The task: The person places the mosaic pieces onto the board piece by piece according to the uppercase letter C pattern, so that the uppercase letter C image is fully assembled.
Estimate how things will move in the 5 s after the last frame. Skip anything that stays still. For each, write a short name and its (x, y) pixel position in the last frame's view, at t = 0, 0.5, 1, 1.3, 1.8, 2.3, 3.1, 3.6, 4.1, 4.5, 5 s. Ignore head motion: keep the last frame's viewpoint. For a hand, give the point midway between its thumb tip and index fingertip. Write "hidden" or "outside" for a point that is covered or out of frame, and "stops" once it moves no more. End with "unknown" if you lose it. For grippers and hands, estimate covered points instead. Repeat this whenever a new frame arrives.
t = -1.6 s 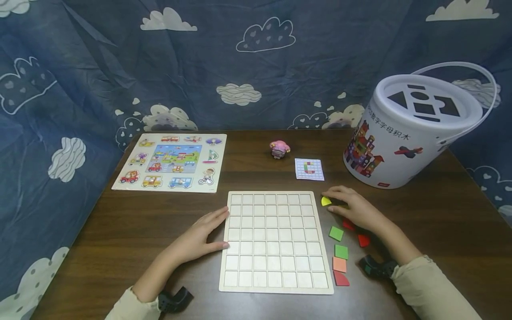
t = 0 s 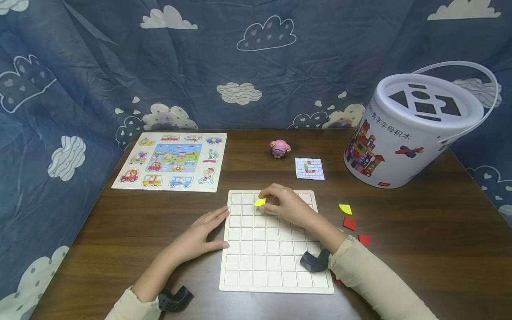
red square tile: (350, 223) (350, 223) (350, 223) (350, 223) (350, 223) (350, 224) (340, 210) (289, 195) (273, 207) stops
right hand: (267, 202) (266, 208) (268, 207) (283, 197) (335, 205) (350, 222) (345, 210) (297, 197) (280, 206) (279, 207) (289, 200)

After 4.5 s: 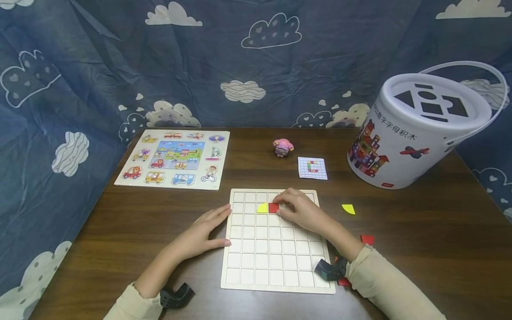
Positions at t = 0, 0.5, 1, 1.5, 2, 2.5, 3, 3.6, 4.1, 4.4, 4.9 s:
yellow quarter-circle tile: (349, 209) (349, 209) (349, 209) (347, 209) (346, 209) (335, 201) (292, 203) (285, 208) stops
right hand: (281, 206) (291, 199) (338, 199) (352, 209) (348, 208) (338, 201) (297, 204) (292, 207) (296, 204) (318, 202) (343, 230)

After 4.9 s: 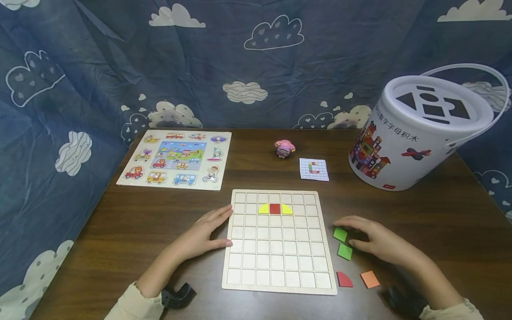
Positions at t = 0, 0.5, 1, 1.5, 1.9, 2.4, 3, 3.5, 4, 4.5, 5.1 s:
green square tile: (340, 234) (338, 233) (323, 209) (275, 202) (266, 218) stops
green square tile: (345, 252) (345, 252) (345, 252) (345, 252) (345, 252) (345, 252) (345, 252) (345, 252) (344, 252) (336, 242) (286, 233)
right hand: (345, 232) (344, 234) (328, 211) (283, 204) (273, 217) (272, 219) (283, 215) (330, 226) (344, 248) (337, 240) (290, 234)

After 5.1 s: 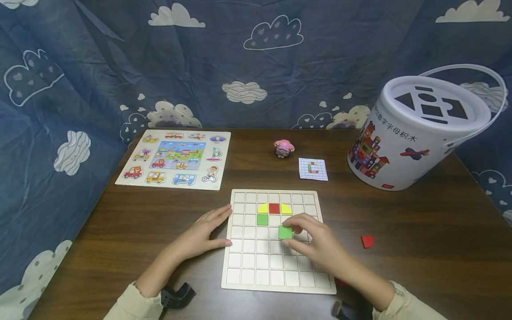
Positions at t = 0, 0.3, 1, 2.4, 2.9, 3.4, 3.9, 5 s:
green square tile: (286, 233) (268, 232) (262, 232) stops
red quarter-circle tile: (340, 282) hidden hidden (339, 273) (340, 259) (313, 242) (280, 248) (264, 245)
right hand: (290, 234) (272, 233) (269, 232) (340, 270) (340, 258) (316, 241) (287, 243) (269, 244)

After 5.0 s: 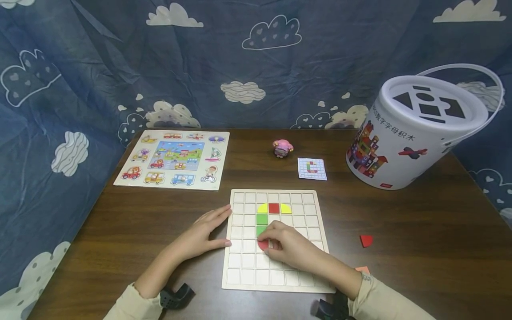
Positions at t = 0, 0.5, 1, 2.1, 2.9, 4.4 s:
orange square tile: (362, 270) (362, 270) (362, 270) (353, 258) (287, 241) (276, 245)
right hand: (269, 244) (282, 237) (339, 243) (353, 258) (289, 241) (325, 232)

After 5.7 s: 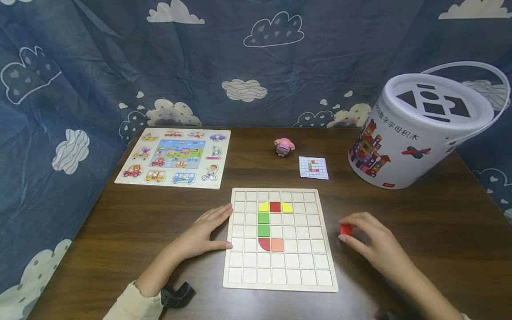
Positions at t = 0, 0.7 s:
red quarter-circle tile: (346, 229) (292, 245)
right hand: (345, 230) (293, 246)

